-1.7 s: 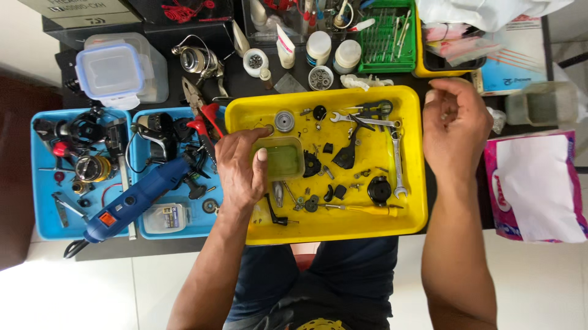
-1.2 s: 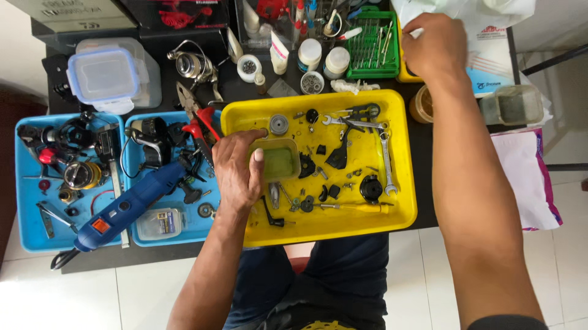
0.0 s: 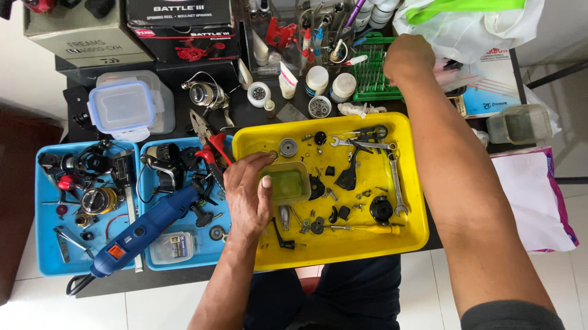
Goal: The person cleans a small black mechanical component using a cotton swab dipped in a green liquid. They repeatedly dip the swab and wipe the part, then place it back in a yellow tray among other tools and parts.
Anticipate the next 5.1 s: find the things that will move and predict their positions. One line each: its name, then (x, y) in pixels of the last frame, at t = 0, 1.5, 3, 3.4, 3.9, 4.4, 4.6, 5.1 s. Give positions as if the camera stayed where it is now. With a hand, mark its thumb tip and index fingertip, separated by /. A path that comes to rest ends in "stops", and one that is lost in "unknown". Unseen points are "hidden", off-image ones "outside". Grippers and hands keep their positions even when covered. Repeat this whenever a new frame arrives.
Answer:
cotton swab: hidden (388, 114) (339, 136) (307, 182) (341, 182) hidden hidden hidden
left hand: (266, 179)/(272, 160) (350, 92)/(358, 93) (326, 127)/(326, 122) (286, 179)/(285, 180) (265, 196)/(274, 195) (264, 222)/(264, 219) (264, 225)/(264, 223) (267, 229)/(269, 229)
right hand: (394, 79)/(400, 75) (391, 119)/(388, 111) (341, 149)/(337, 139) (319, 195)/(311, 179) (356, 169)/(347, 165) (325, 189)/(318, 181) (316, 191)/(313, 183) (321, 191)/(321, 186)

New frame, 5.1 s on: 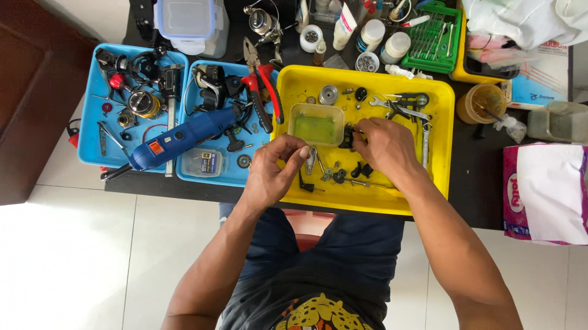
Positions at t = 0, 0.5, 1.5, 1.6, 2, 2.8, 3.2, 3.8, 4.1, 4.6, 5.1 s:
black reel body housing: (348, 138) (349, 154) (319, 154) (320, 152) (321, 148) (321, 147) (323, 146) (320, 139) stops
cotton swab: hidden hidden (338, 153) (336, 149) (334, 144) (339, 138) (340, 136) (337, 141) (336, 140) (336, 138) (340, 134)
left hand: (307, 149)/(308, 151) (329, 141)/(344, 132) (299, 148)/(331, 134) (300, 146)/(332, 132) (301, 141)/(332, 129) (304, 134)/(331, 122) (307, 131)/(332, 121) (304, 124)/(332, 118) (302, 122)/(331, 119) (305, 123)/(332, 122) (302, 124)/(328, 115)
right hand: (356, 139)/(357, 135) (365, 142)/(364, 142) (367, 167)/(350, 157) (362, 161)/(347, 153) (356, 151)/(342, 144) (351, 132)/(338, 133) (353, 133)/(342, 137) (354, 140)/(347, 139) (353, 136)/(343, 134) (353, 136)/(344, 133) (359, 134)/(349, 132)

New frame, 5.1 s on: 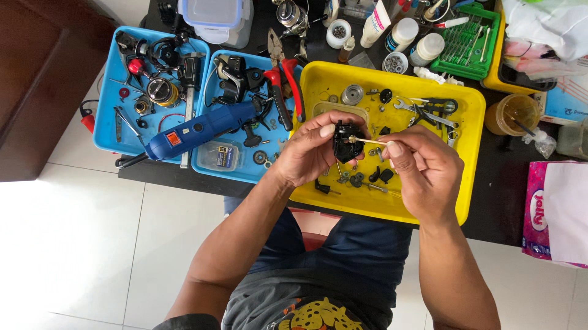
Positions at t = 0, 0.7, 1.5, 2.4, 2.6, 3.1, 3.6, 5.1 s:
black reel body housing: (347, 142) (344, 142) (349, 134) (343, 131) (335, 134) (334, 146) stops
cotton swab: (371, 141) (386, 154) (380, 148) (377, 140) (383, 150) (356, 148) (357, 151) (368, 158)
left hand: (330, 126)/(358, 119) (325, 131)/(355, 122) (335, 151)/(342, 117) (325, 147)/(338, 114) (314, 141)/(337, 110) (310, 143)/(343, 116) (316, 142)/(351, 124) (315, 136)/(352, 124)
right hand: (393, 142)/(381, 139) (408, 156)/(400, 152) (395, 154)/(394, 151) (394, 150)/(388, 141) (404, 156)/(397, 147) (373, 152)/(373, 148) (370, 153)/(369, 151) (389, 159)/(380, 156)

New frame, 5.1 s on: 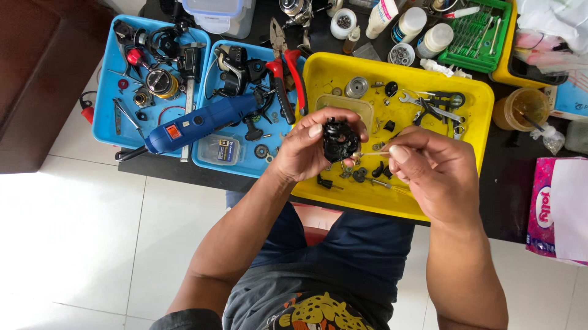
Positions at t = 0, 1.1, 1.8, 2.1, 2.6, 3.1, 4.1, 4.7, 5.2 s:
cotton swab: (374, 153) (356, 141) (354, 141) (351, 140) (359, 139) (353, 145) (349, 147) (346, 149) (340, 154)
left hand: (319, 130)/(357, 117) (322, 126)/(350, 118) (327, 124)/(353, 121) (331, 122)/(356, 123) (324, 118)/(357, 111) (320, 118)/(359, 111) (326, 122)/(363, 120) (329, 128)/(362, 129) (341, 128)/(364, 133)
right hand: (395, 154)/(386, 151) (370, 143)/(371, 145) (368, 142)/(366, 143) (364, 140)/(362, 139) (380, 142)/(372, 138) (369, 149)/(368, 145) (365, 147)/(360, 143) (362, 149)/(359, 144) (365, 149)/(351, 146)

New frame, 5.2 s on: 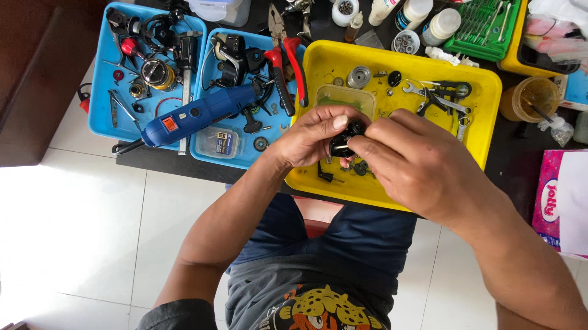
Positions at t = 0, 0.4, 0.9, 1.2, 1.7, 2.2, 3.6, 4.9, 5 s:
black reel body housing: (346, 139) (342, 145) (341, 132) (346, 134) (345, 131) (347, 129) (339, 122) stops
cotton swab: (343, 147) (354, 142) (368, 137) (358, 139) (352, 140) (361, 138) (383, 128) (377, 132) (375, 134)
left hand: (344, 119)/(368, 125) (352, 124)/(352, 139) (337, 115)/(364, 119) (343, 117)/(367, 122) (342, 115)/(366, 121) (344, 111)/(368, 119) (321, 108)/(354, 96) (329, 114)/(349, 96) (329, 116)/(349, 100)
right hand: (369, 141)/(354, 139) (365, 143)/(367, 147) (384, 134)/(385, 131) (374, 137)/(369, 132) (368, 137)/(364, 133) (378, 134)/(375, 131) (399, 136)/(392, 126) (391, 136)/(387, 132) (388, 139)/(384, 135)

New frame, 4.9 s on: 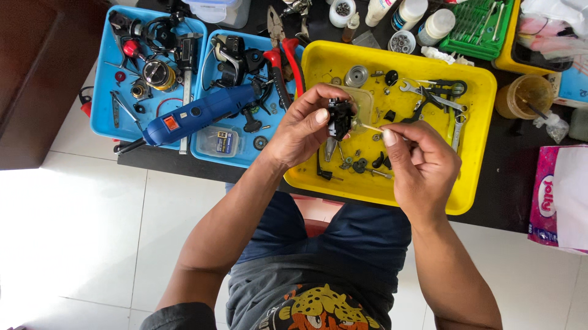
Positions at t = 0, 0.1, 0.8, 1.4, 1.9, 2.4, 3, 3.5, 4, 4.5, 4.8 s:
black reel body housing: (340, 118) (339, 120) (339, 133) (335, 124) (332, 128) (328, 127) (299, 113) (327, 83) (390, 18) hidden hidden
cotton swab: (373, 128) (372, 131) (390, 129) (376, 111) (386, 107) (392, 103) (436, 85) (488, 67) (476, 79) (467, 98) (444, 80)
left hand: (326, 111)/(346, 94) (326, 113)/(346, 98) (325, 120)/(345, 116) (318, 113)/(340, 103) (318, 118)/(343, 112) (314, 118)/(339, 115) (280, 105)/(307, 98) (303, 57)/(339, 55) (418, 27)/(404, 33) (402, 158)/(413, 138) (399, 153)/(402, 154)
right hand: (386, 132)/(383, 128) (384, 135)/(380, 132) (411, 126)/(397, 142) (386, 116)/(381, 115) (407, 103)/(398, 116) (404, 104)/(400, 109) (443, 86)/(435, 96) (498, 71)/(488, 78) (484, 82)/(478, 91) (482, 102)/(475, 109) (453, 84)/(450, 90)

